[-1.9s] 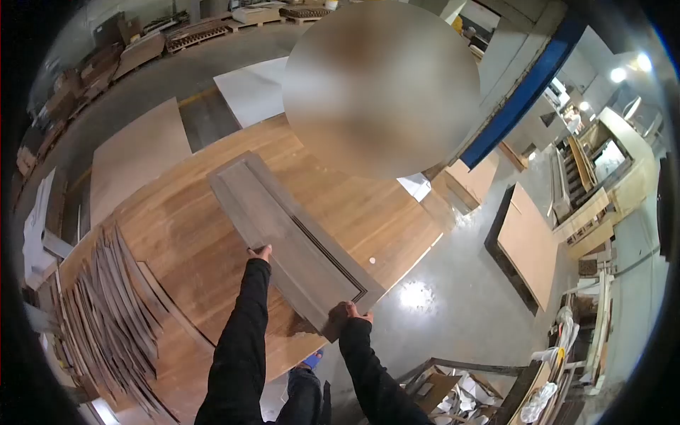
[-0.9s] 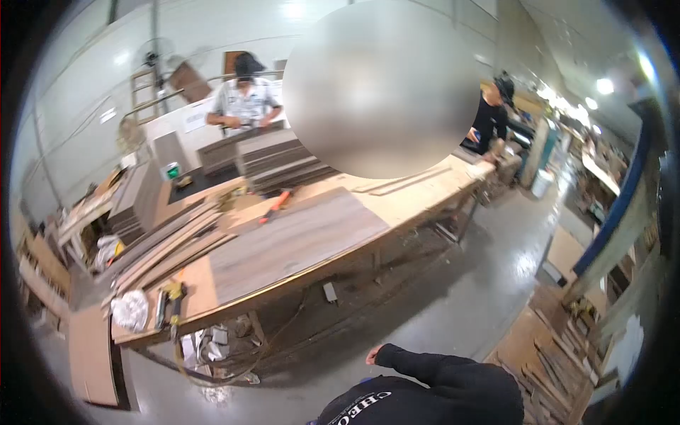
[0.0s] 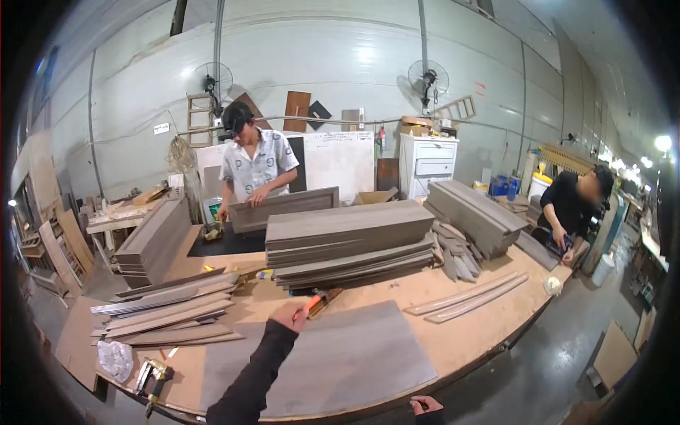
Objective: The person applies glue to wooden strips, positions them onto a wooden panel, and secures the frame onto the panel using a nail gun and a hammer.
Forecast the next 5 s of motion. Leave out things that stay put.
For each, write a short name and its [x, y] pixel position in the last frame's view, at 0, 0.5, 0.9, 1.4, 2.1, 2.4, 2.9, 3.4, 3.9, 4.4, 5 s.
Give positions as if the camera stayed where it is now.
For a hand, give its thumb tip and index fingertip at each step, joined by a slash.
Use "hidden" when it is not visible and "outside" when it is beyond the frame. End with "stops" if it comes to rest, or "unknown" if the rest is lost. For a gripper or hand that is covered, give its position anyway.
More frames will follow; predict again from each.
flat grey wooden panel: [348, 219] [348, 219] [356, 222] [337, 249] [335, 370] [325, 380] [348, 365] [358, 367] stops
long mitred wooden strip: [480, 301] [480, 301] [480, 301] [480, 301] [480, 301] [480, 301] [480, 301] [480, 301] [476, 312] [481, 287] [406, 308]
left hand: [304, 312]/[302, 308] [345, 235]/[336, 222] [339, 240]/[336, 232] [336, 260]/[330, 259] [275, 388]/[275, 378] [290, 412]/[286, 385] [311, 390]/[310, 369] [442, 322]/[439, 307] [444, 334]/[445, 322] [422, 351]/[424, 339] [404, 296]/[414, 284]
right hand: [412, 400]/[414, 397] [407, 347]/[407, 346] [408, 330]/[406, 330] [386, 334]/[389, 326] [439, 336]/[429, 338] [416, 369]/[427, 355] [426, 363]/[436, 349] [469, 368]/[471, 363] [476, 319]/[464, 320] [510, 263]/[496, 254] [449, 281]/[440, 281]

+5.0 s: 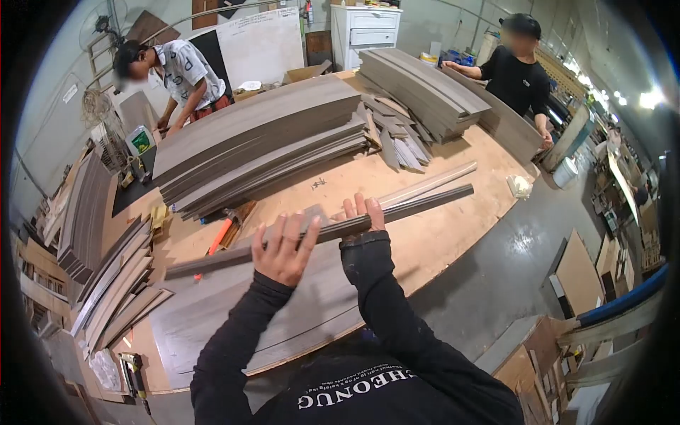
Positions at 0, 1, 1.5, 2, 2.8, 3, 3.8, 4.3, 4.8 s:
long mitred wooden strip: [324, 233] [296, 325] [298, 321] [300, 322] [298, 328] stops
long mitred wooden strip: [414, 190] [414, 190] [414, 190] [414, 190] [414, 190] [414, 190] [437, 200] [244, 134] [252, 276]
left hand: [301, 238]/[314, 219] [243, 359]/[238, 336] [245, 360]/[239, 338] [245, 360]/[241, 339] [247, 358]/[244, 337] [249, 360]/[244, 339] [376, 241]/[369, 236] [298, 274]/[286, 241] [236, 302]/[227, 278]
right hand: [376, 202]/[366, 195] [379, 295]/[378, 288] [380, 296]/[379, 290] [380, 294]/[381, 290] [382, 293]/[385, 288] [385, 295]/[393, 279] [420, 231]/[404, 229] [322, 219]/[328, 177] [281, 274]/[273, 242]

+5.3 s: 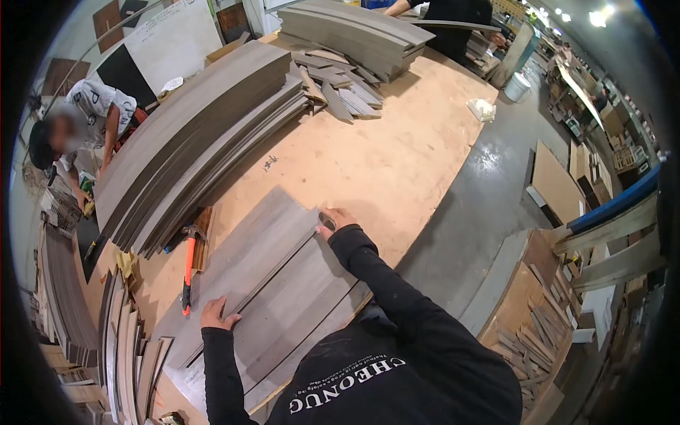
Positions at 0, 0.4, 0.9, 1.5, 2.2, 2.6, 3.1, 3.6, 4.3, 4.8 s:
long mitred wooden strip: [255, 274] [254, 278] [242, 295] [243, 293] [265, 266] stops
bunch of short mitred strips: hidden hidden hidden hidden hidden hidden [359, 89] [351, 102] [453, 122] [411, 138]
left hand: [238, 320]/[224, 299] [239, 323]/[225, 303] [242, 320]/[227, 303] [241, 318]/[226, 302] [273, 287]/[255, 272] [444, 189]/[439, 190] [373, 93]/[341, 89] [364, 125]/[339, 112] [473, 132]/[449, 126] [348, 162]/[333, 149]
right hand: [321, 229]/[324, 210] [319, 231]/[322, 216] [320, 229]/[321, 217] [317, 234]/[320, 218] [421, 210]/[420, 197] [505, 240]/[502, 235] [522, 194]/[522, 192] [501, 133]/[498, 127] [456, 122]/[440, 116] [411, 144]/[401, 139]

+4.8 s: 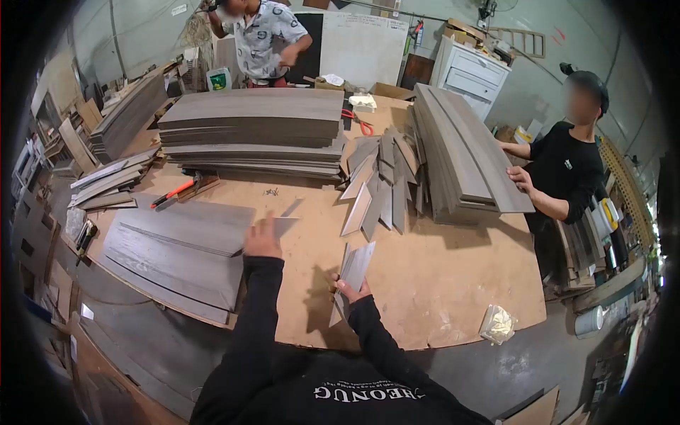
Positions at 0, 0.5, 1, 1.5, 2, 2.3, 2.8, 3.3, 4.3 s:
bunch of short mitred strips: [352, 278] [358, 279] [353, 281] [350, 276] [352, 275] [342, 266] [358, 270] [361, 272] hidden
short mitred wooden strip: [274, 226] [271, 227] [267, 197] [260, 204] stops
short mitred wooden strip: hidden [296, 234] [285, 203] [279, 210] stops
short mitred wooden strip: hidden hidden hidden [334, 275] [300, 211] stops
short mitred wooden strip: hidden hidden hidden hidden hidden hidden [327, 209] [317, 198] [307, 207]
left hand: [279, 239]/[274, 220] [283, 212]/[275, 211] [289, 220]/[283, 201] [324, 286]/[327, 272] [317, 264]/[319, 249] [328, 286]/[327, 261] [327, 234]/[323, 219] [321, 232]/[315, 212] [272, 292]/[255, 267]
right hand: [340, 281]/[346, 271] [348, 281]/[350, 275] [349, 277]/[352, 264] [350, 275]/[342, 258] [347, 274]/[343, 262] [338, 263]/[332, 258] [357, 264]/[348, 261] [359, 274]/[358, 272] [279, 272]/[289, 253]

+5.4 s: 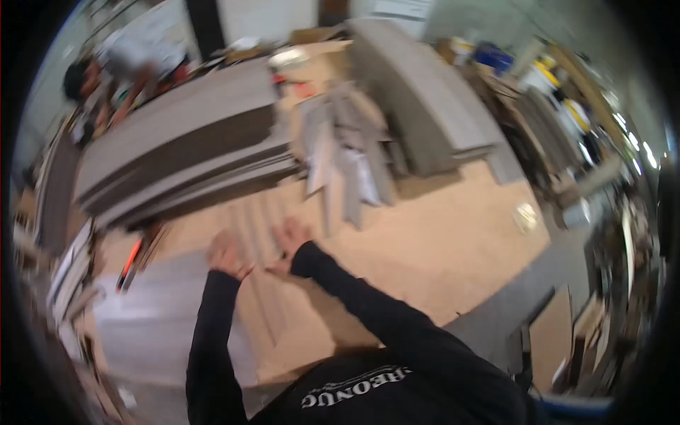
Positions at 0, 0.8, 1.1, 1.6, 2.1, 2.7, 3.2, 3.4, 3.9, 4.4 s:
short mitred wooden strip: [266, 308] [266, 308] [266, 308] [266, 308] [266, 308] [266, 308] [264, 313] [263, 320] [236, 348] [257, 334]
short mitred wooden strip: hidden hidden hidden hidden hidden [265, 308] [278, 306] [278, 315] [248, 346] [277, 328]
white plastic glue bag: [524, 217] [524, 217] [524, 217] [523, 215] [510, 263] [235, 393] [236, 374] [239, 369] [200, 340] [182, 347]
left hand: [252, 266]/[233, 236] [328, 328]/[326, 313] [368, 324]/[367, 311] [411, 320]/[413, 307] [453, 328]/[440, 287] [225, 418]/[220, 367] [246, 399]/[236, 359] [232, 390]/[251, 357] [196, 363]/[183, 327] [167, 353]/[189, 338]
right hand: [273, 268]/[278, 228] [439, 312]/[442, 296] [530, 259]/[536, 254] [540, 215]/[537, 213] [538, 266]/[541, 263] [262, 347]/[263, 312] [287, 339]/[275, 316] [281, 352]/[282, 326] [192, 389]/[205, 349] [280, 344]/[296, 333]

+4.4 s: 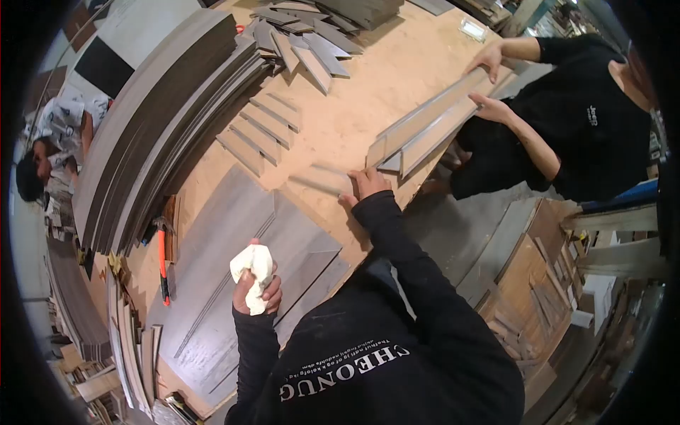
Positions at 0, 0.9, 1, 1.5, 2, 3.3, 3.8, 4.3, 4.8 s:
short mitred wooden strip: [319, 185] [294, 229] stops
short mitred wooden strip: [334, 173] [308, 219] [310, 221] [310, 220] [311, 219] [306, 220] [301, 222] stops
white plastic glue bag: [254, 273] [266, 255] [267, 252] [276, 243] [274, 244] [257, 249] [241, 265] [233, 271] [260, 248]
left hand: [239, 274]/[254, 243] [269, 244]/[262, 239] [271, 241]/[264, 237] [281, 235]/[271, 230] [281, 237]/[271, 233] [268, 246]/[253, 246] [252, 262]/[237, 263] [244, 269]/[228, 272] [273, 248]/[255, 248]
right hand: [345, 200]/[353, 176] [328, 234]/[330, 230] stops

